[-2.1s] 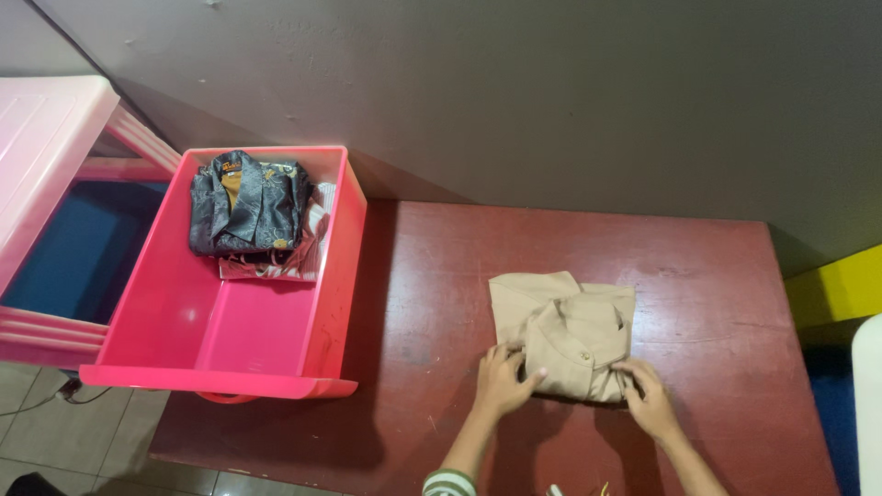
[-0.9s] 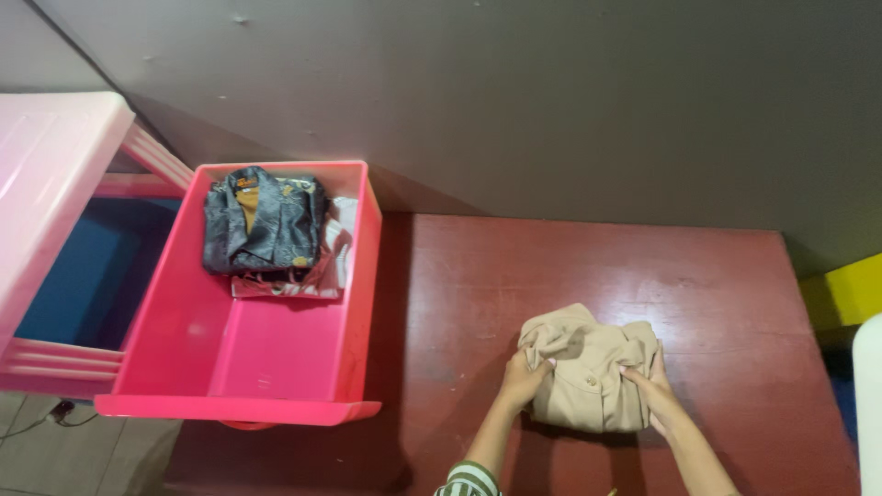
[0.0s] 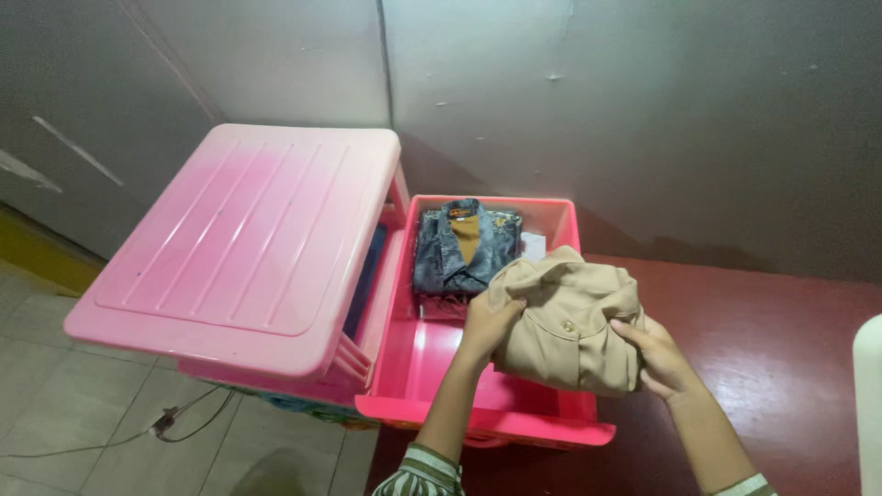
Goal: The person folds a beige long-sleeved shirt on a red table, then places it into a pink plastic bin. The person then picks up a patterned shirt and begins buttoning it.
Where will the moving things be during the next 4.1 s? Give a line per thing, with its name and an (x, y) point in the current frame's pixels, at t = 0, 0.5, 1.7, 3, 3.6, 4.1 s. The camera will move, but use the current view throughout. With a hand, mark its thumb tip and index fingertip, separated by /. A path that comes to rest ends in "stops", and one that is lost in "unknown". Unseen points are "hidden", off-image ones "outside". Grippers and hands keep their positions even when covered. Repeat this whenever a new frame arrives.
beige button-up shirt: (568, 325) (484, 347) (482, 370) (478, 360) (475, 366) (456, 358)
left hand: (521, 304)/(521, 288) (449, 330)/(451, 302) (444, 344)/(447, 349) (467, 365)/(461, 367) (490, 330)/(478, 328) (661, 351)/(654, 344)
right hand: (615, 323)/(605, 306) (518, 342)/(512, 327) (516, 380)/(513, 350) (511, 393)/(497, 372) (516, 339)/(515, 307) (728, 368)/(733, 347)

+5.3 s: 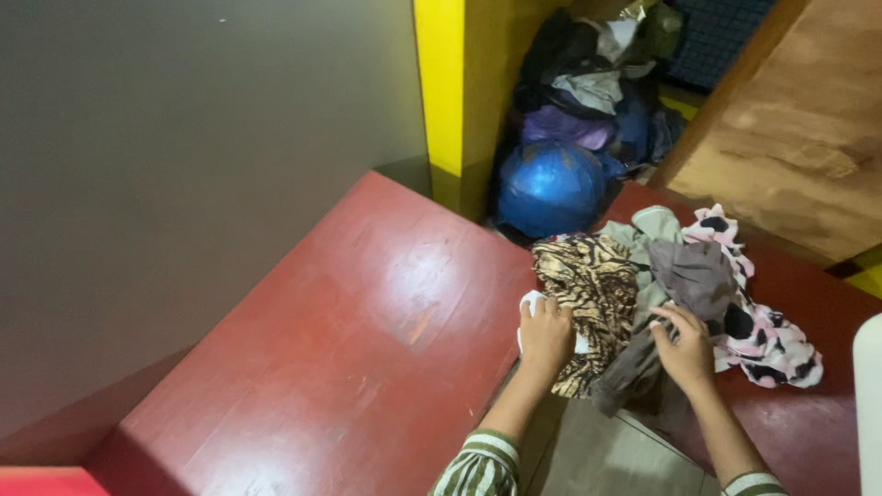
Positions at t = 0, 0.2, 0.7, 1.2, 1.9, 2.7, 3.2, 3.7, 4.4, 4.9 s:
tiger-striped shirt: (586, 296) (586, 296) (565, 289) (577, 287) (587, 298) (480, 252) (342, 336) (336, 381) (348, 360) (366, 360)
left hand: (567, 323)/(563, 316) (577, 325)/(576, 301) (578, 315)/(582, 307) (615, 350)/(621, 295) (575, 241)/(574, 221) (384, 216)/(407, 194) (267, 379)/(262, 378) (236, 458)/(253, 467) (316, 411)/(314, 396) (327, 403)/(303, 404)
right hand: (654, 324)/(655, 309) (660, 324)/(660, 310) (633, 340)/(639, 322) (639, 324)/(635, 320) (590, 341)/(613, 303) (537, 335)/(547, 302) (475, 375)/(469, 333) (432, 325)/(442, 315) (350, 360)/(327, 352) (367, 327)/(355, 301)

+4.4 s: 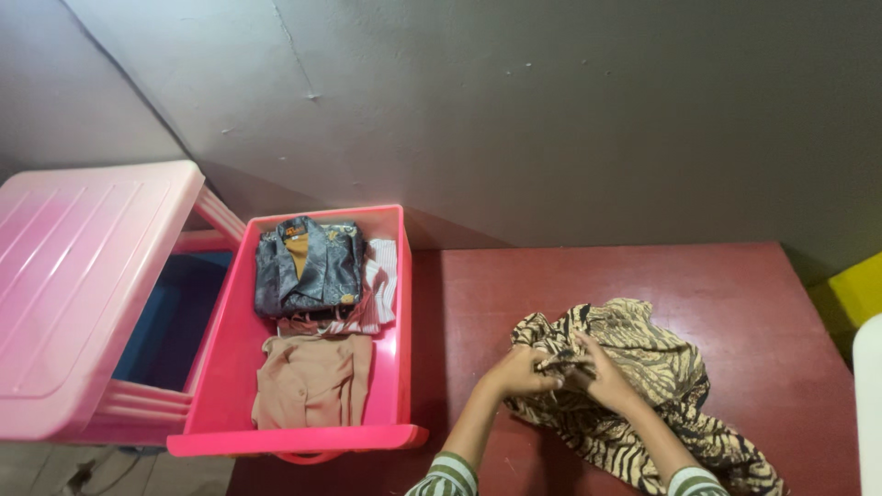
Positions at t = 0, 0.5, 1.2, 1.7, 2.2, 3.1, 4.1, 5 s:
tiger-striped shirt: (620, 386) (615, 394) (641, 450) outside outside (639, 383) (617, 397) (609, 404)
left hand: (559, 387)/(559, 374) (540, 380)/(526, 362) (575, 455)/(591, 426) outside (518, 495)/(522, 492) (490, 336)/(478, 305) (544, 460)/(523, 416) (457, 447)/(426, 431)
right hand: (583, 373)/(573, 350) (630, 371)/(634, 343) (666, 468)/(677, 430) outside outside/(752, 483) (761, 298)/(766, 259) (684, 439)/(691, 410) outside/(621, 475)

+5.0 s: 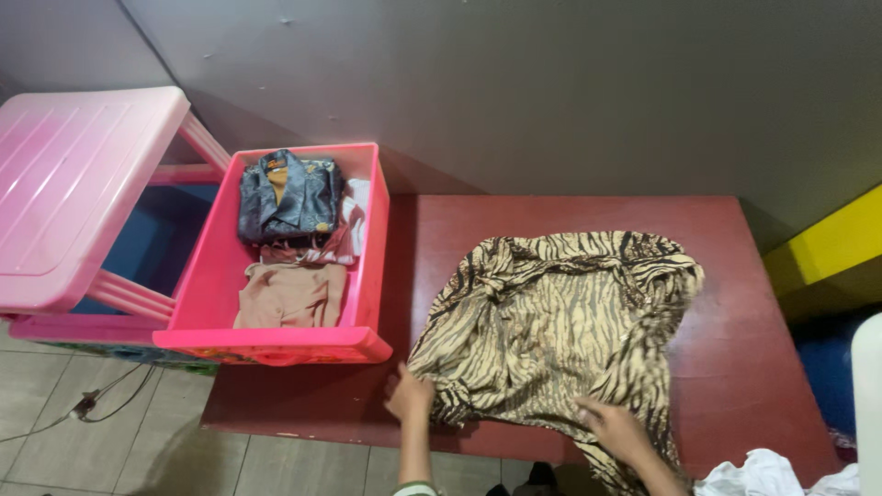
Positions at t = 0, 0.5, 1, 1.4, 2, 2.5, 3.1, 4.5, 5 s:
tiger-striped shirt: (565, 338) (581, 337) (583, 339) stops
left hand: (428, 377)/(401, 363) (487, 359)/(484, 346) (519, 405)/(522, 369) (436, 387)/(416, 362) (552, 376)/(540, 373) (573, 370)/(569, 375) (597, 379)/(592, 377) (588, 394)/(582, 388) (577, 383)/(570, 373)
right hand: (577, 414)/(568, 395) (598, 404)/(612, 383) (611, 393)/(613, 388) (603, 388)/(609, 389) (603, 385)/(612, 391) (590, 384)/(590, 382) (593, 386)/(602, 375) (594, 390)/(594, 384) (594, 389)/(597, 370)

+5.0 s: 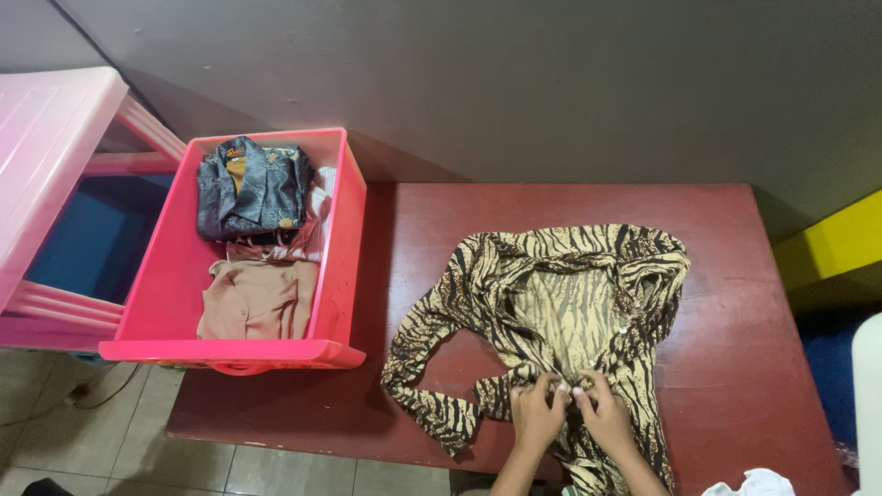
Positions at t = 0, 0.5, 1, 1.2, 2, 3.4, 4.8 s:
tiger-striped shirt: (573, 344) (575, 345) (573, 350) (571, 351) (573, 345) (574, 347) (573, 364)
left hand: (561, 389)/(554, 378) (545, 379)/(535, 373) (535, 363)/(534, 376) (556, 361)/(555, 360) (565, 366)/(562, 363) (569, 373)/(568, 370) (561, 345)/(561, 347)
right hand: (579, 393)/(583, 373) (593, 385)/(601, 379) (591, 380)/(595, 384) (585, 369)/(589, 372) (575, 371)/(573, 367) (577, 370)/(574, 369) (591, 345)/(590, 349)

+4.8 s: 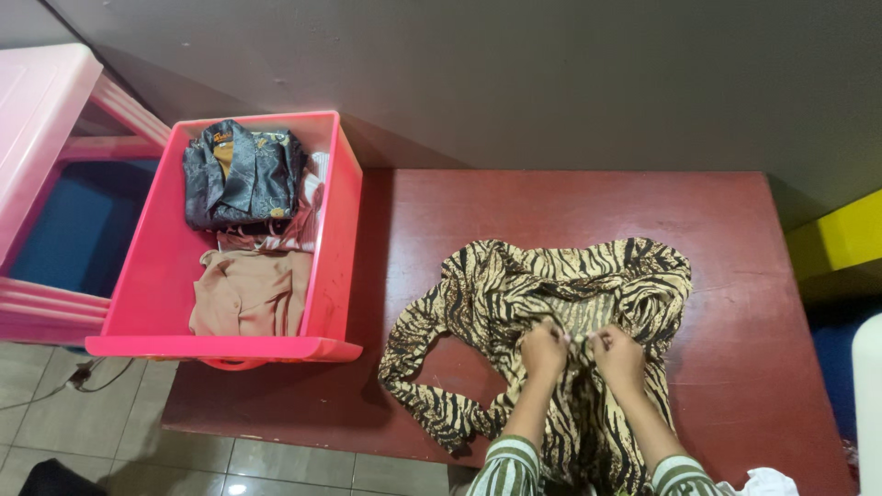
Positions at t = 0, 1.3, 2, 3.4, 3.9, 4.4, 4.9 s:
left hand: (561, 339)/(562, 340) (561, 342)/(566, 340) (570, 351)/(568, 341) (513, 328)/(511, 319) (504, 281)/(502, 291) (515, 293)/(513, 284) (522, 303)/(516, 298)
right hand: (593, 339)/(591, 342) (579, 351)/(578, 347) (574, 352)/(576, 345) (620, 339)/(627, 312) (691, 297)/(684, 302) (610, 326)/(619, 313) (683, 291)/(686, 280)

